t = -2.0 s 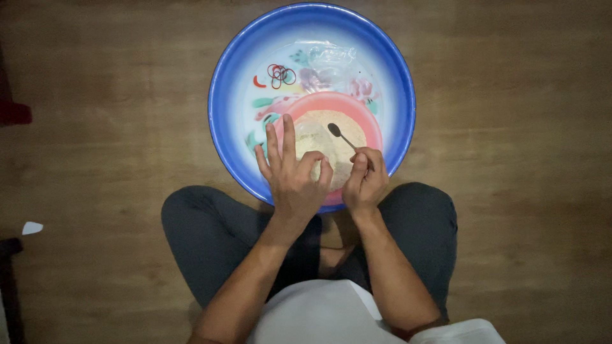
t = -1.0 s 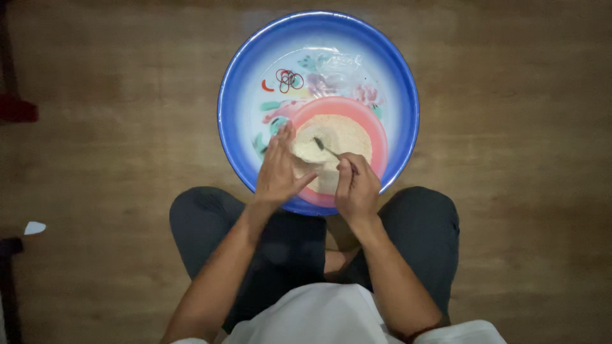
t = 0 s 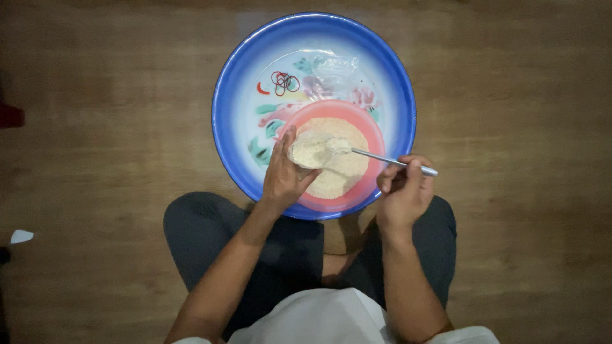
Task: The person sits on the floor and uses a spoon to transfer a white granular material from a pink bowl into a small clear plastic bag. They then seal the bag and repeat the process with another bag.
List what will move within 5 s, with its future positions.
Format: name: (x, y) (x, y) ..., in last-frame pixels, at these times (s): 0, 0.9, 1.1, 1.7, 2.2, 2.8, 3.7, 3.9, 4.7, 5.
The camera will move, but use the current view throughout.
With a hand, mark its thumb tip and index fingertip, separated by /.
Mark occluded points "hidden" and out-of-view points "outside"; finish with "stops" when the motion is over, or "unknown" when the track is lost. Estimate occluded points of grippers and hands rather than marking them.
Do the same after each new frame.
long metal spoon: (381, 159) (380, 177) (351, 172) (354, 158) (375, 162) (379, 156) (341, 158) (349, 157) (393, 161) (376, 156)
left hand: (319, 172)/(291, 131) (320, 170)/(302, 130) (320, 167)/(301, 127) (320, 170)/(302, 130) (327, 170)/(301, 127) (317, 169)/(291, 131) (310, 180)/(287, 143) stops
right hand: (419, 161)/(405, 161) (406, 202)/(398, 192) (370, 183)/(363, 177) (375, 157)/(363, 156) (412, 166)/(399, 165) (399, 157)/(390, 156) (356, 159)/(347, 159) (370, 154)/(359, 154) (427, 165)/(413, 165) (393, 158)/(384, 157)

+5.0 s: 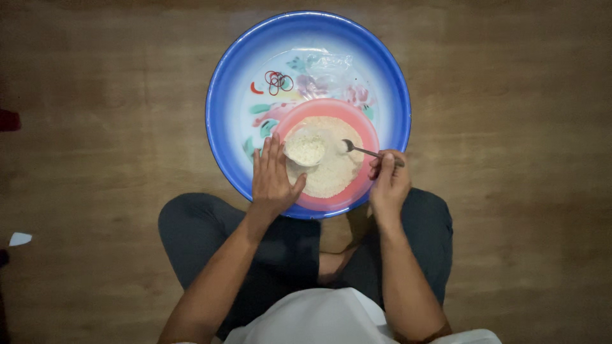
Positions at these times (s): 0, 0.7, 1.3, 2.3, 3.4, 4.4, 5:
long metal spoon: (372, 154) (332, 158) (356, 156) (374, 155) (334, 155) (376, 160) (375, 157)
right hand: (388, 155)/(380, 155) (342, 163)/(338, 161) (384, 158)/(372, 157) (390, 160)/(382, 158) (344, 166)/(341, 162) (413, 163)/(400, 162) (391, 157)/(381, 158)

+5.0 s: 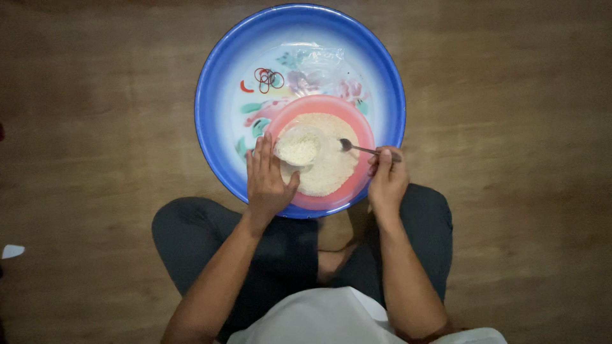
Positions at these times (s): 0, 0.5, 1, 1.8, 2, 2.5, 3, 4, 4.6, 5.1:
long metal spoon: (370, 151) (342, 163) (341, 152) (382, 159) (381, 152) (369, 149) (326, 154) (367, 153) (364, 151) (359, 154)
left hand: (296, 173)/(275, 143) (296, 174)/(276, 139) (297, 173)/(278, 140) (296, 175)/(276, 140) (296, 173)/(275, 139) (297, 173)/(277, 140) (298, 174)/(277, 138) (296, 175)/(275, 143) (300, 178)/(275, 144) (311, 160)/(296, 159)
right hand: (386, 151)/(376, 152) (366, 174)/(356, 170) (358, 147)/(348, 148) (421, 159)/(408, 161) (412, 151)/(398, 153) (387, 157)/(378, 154) (335, 163)/(333, 160) (404, 152)/(388, 154) (378, 153)/(371, 152) (375, 161)/(368, 157)

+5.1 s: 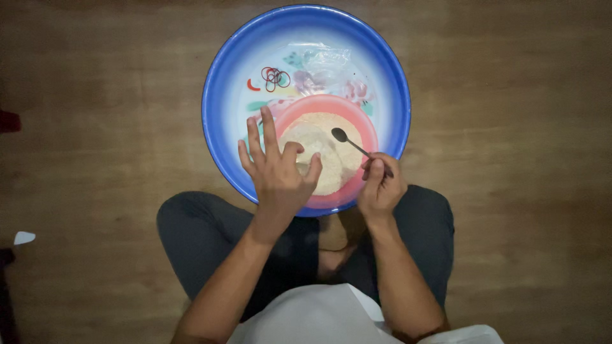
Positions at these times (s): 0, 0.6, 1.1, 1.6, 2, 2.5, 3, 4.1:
left hand: (315, 156)/(300, 155) (313, 158)/(308, 161) (288, 155)/(278, 143) (296, 143)/(292, 134) (300, 137)/(295, 139) (290, 132)/(297, 138) (286, 140)/(285, 137) (301, 139)/(304, 140)
right hand: (379, 159)/(372, 155) (376, 146)/(369, 144) (355, 144)/(361, 135) (313, 160)/(331, 139) (325, 147)/(331, 135) (331, 148)/(326, 148) (327, 166)/(326, 151) (332, 143)/(333, 141)

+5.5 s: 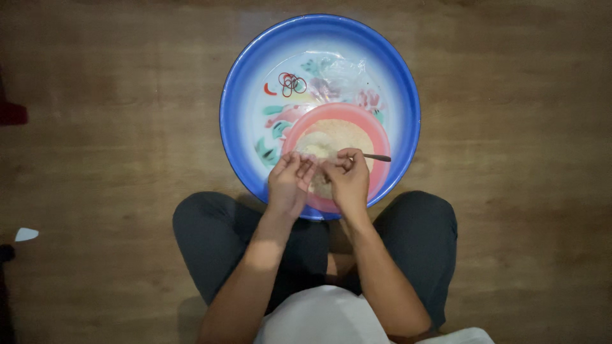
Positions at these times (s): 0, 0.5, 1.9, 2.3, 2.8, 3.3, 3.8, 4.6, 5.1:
left hand: (295, 156)/(298, 156) (292, 154)/(296, 150) (305, 141)/(303, 147) (301, 133)/(310, 136) (309, 150)/(299, 137) (313, 144)/(309, 138) (306, 144)/(302, 135) (295, 170)/(297, 168) (296, 163)/(299, 164)
right hand: (324, 162)/(337, 154) (332, 164)/(342, 156) (332, 140)/(326, 155) (327, 146)/(335, 143) (329, 150)/(332, 147) (331, 148)/(336, 144) (339, 161)/(345, 153) (324, 175)/(324, 165) (326, 171)/(328, 152)

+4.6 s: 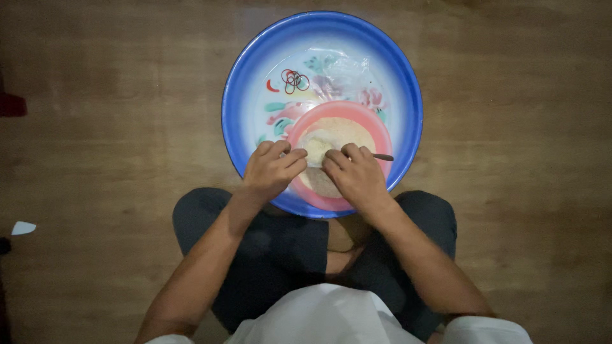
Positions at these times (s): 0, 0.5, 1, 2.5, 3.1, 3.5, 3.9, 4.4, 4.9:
long metal spoon: (375, 156) (374, 155) (373, 154) (354, 151) (380, 150) (393, 150) (387, 157) (353, 153) (377, 152)
left hand: (297, 166)/(300, 164) (299, 159)/(302, 160) (310, 175)/(302, 152) (310, 168)/(301, 134) stops
right hand: (326, 172)/(327, 162) (329, 168)/(331, 149) (352, 157)/(369, 142) (364, 148)/(352, 150) (411, 151)/(395, 149) (418, 150)/(403, 150) (414, 168)/(398, 161) (365, 149)/(351, 150) (405, 153)/(388, 152)

